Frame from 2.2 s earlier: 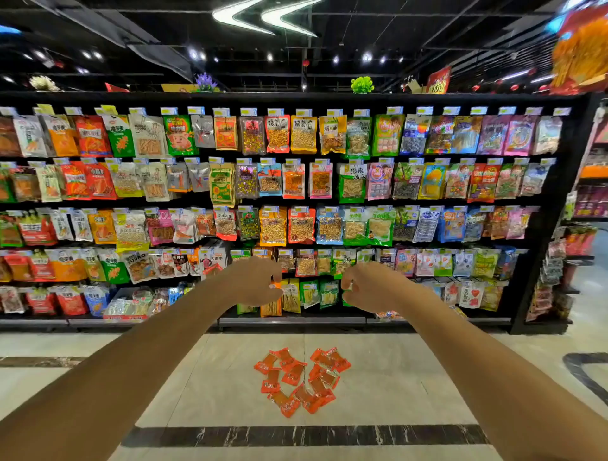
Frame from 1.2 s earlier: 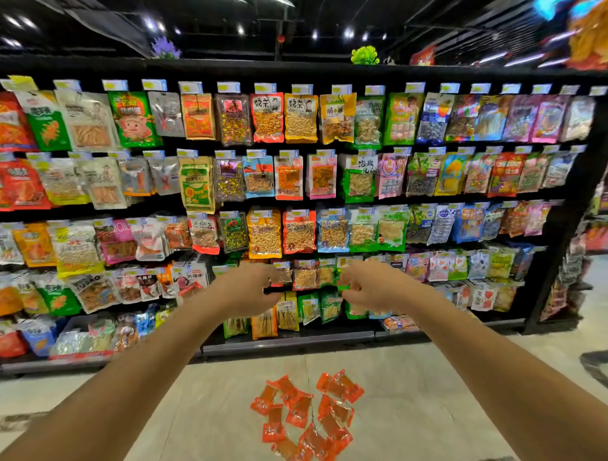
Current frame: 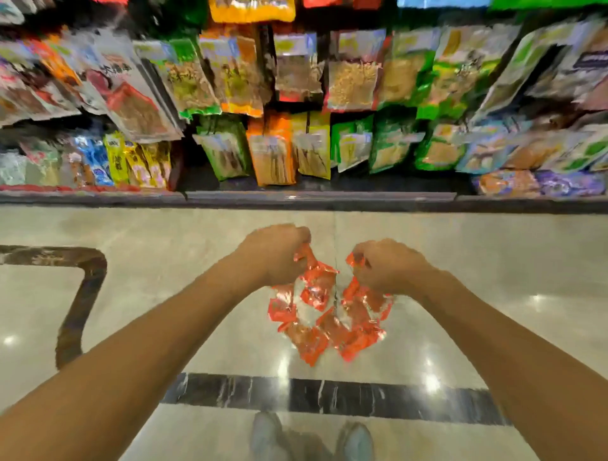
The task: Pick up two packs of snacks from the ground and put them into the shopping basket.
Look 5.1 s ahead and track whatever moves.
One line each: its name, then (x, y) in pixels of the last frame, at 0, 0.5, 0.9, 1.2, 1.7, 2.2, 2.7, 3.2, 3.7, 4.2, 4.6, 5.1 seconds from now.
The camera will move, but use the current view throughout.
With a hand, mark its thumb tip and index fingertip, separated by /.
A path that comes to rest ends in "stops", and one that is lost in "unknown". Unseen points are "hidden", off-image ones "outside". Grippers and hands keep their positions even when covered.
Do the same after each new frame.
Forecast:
orange snack pack: (306, 340) (306, 340) (309, 343) (306, 322) (382, 134) hidden hidden hidden hidden hidden hidden hidden
orange snack pack: (339, 336) (339, 336) (339, 336) (348, 331) (500, 177) hidden hidden hidden hidden hidden hidden hidden
left hand: (309, 255)/(308, 237) (306, 329)/(313, 319) (303, 335)/(308, 324) (309, 324)/(310, 314) (382, 156)/(380, 139) unknown
right hand: (353, 267)/(355, 257) (332, 332)/(341, 319) (333, 336)/(345, 323) (342, 326)/(347, 321) (481, 187)/(499, 166) unknown

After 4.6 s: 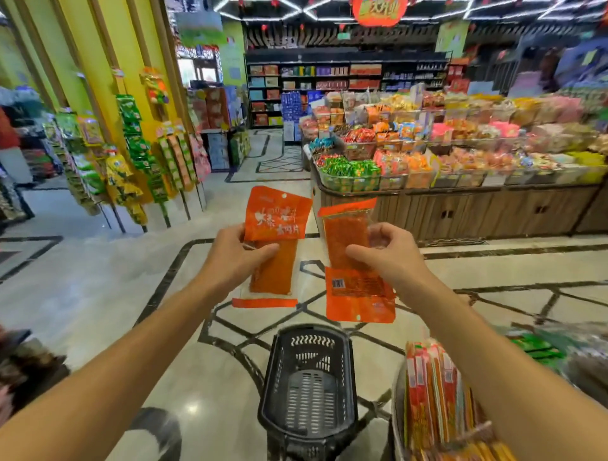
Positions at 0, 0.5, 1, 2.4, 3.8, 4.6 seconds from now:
orange snack pack: (274, 247) (293, 269) (298, 392) (270, 306) hidden hidden
orange snack pack: (354, 261) (325, 278) (320, 398) (279, 304) hidden hidden
left hand: (282, 240)/(273, 225) (295, 277)/(292, 271) (297, 385)/(296, 385) (214, 242)/(211, 236) unknown
right hand: (346, 247)/(356, 237) (324, 279)/(331, 275) (315, 384)/(319, 386) (242, 235)/(237, 229) unknown

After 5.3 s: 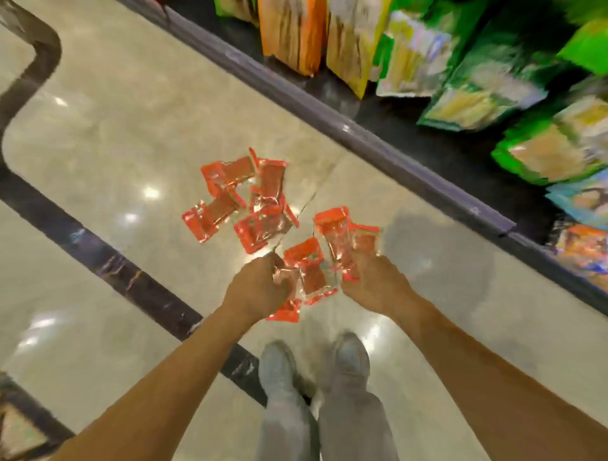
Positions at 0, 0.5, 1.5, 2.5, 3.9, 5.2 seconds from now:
left hand: (289, 278)/(283, 267) (289, 288)/(269, 276) unknown
right hand: (339, 283)/(341, 270) (308, 276)/(331, 262) unknown

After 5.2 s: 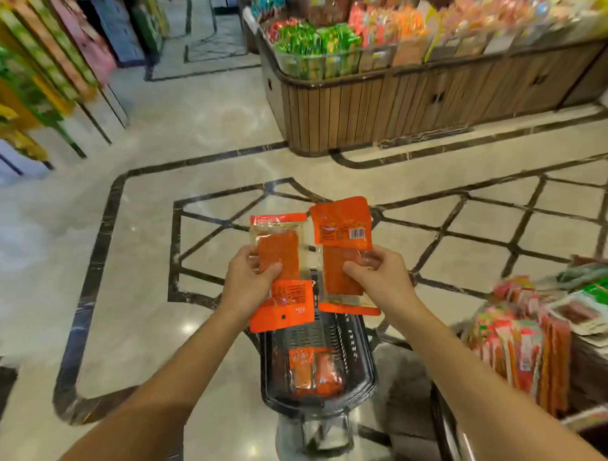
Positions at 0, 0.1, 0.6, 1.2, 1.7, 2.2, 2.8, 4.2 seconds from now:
orange snack pack: (281, 272) (285, 270) (303, 344) (302, 356) (277, 304) hidden hidden hidden
orange snack pack: (344, 256) (337, 257) (328, 337) (324, 357) (295, 301) hidden hidden hidden
left hand: (280, 263)/(272, 246) (283, 267)/(277, 252) (299, 342)/(297, 337) (300, 350)/(296, 347) (255, 245)/(252, 235) outside unknown
right hand: (346, 265)/(345, 253) (340, 269)/(340, 260) (329, 340)/(328, 335) (328, 351)/(331, 347) (278, 234)/(275, 224) (2, 216)/outside unknown

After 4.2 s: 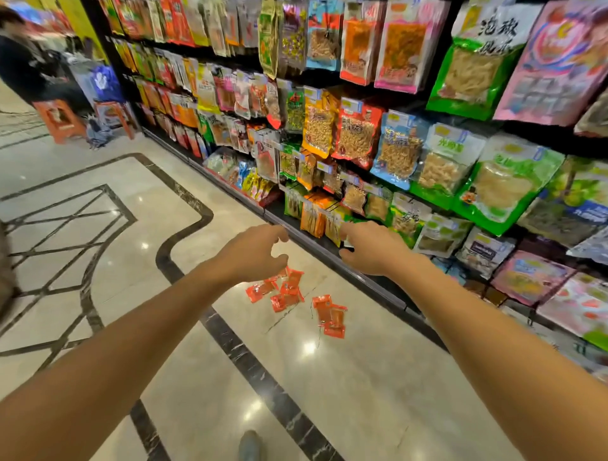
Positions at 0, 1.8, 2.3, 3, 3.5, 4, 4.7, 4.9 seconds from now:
orange snack pack: (292, 281) (294, 279) (312, 241) (385, 111) (462, 114) outside hidden hidden
orange snack pack: (323, 310) (323, 316) (343, 260) (433, 122) (519, 191) hidden hidden hidden
left hand: (287, 255)/(287, 237) (294, 283)/(291, 283) (311, 245)/(307, 243) (381, 128)/(379, 120) (446, 130)/(449, 116) outside unknown
right hand: (343, 246)/(344, 239) (321, 309)/(329, 307) (344, 254)/(345, 257) (426, 134)/(430, 121) (468, 148)/(484, 127) unknown

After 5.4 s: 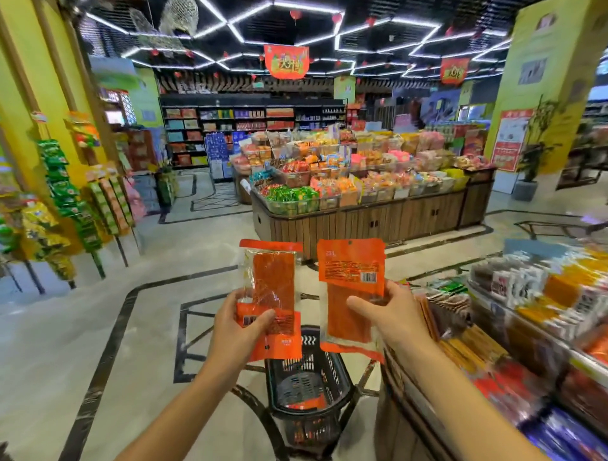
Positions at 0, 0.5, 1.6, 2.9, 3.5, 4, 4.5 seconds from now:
orange snack pack: (271, 298) (288, 261) (296, 407) hidden hidden hidden hidden
orange snack pack: (351, 298) (328, 258) (317, 410) hidden hidden hidden hidden
left hand: (274, 309)/(256, 290) (290, 267)/(282, 260) (302, 413)/(296, 411) (217, 232)/(210, 223) (113, 340)/(70, 338) unknown
right hand: (347, 299)/(354, 286) (328, 260)/(329, 253) (313, 413)/(317, 411) (234, 218)/(228, 213) (134, 292)/(116, 292) unknown

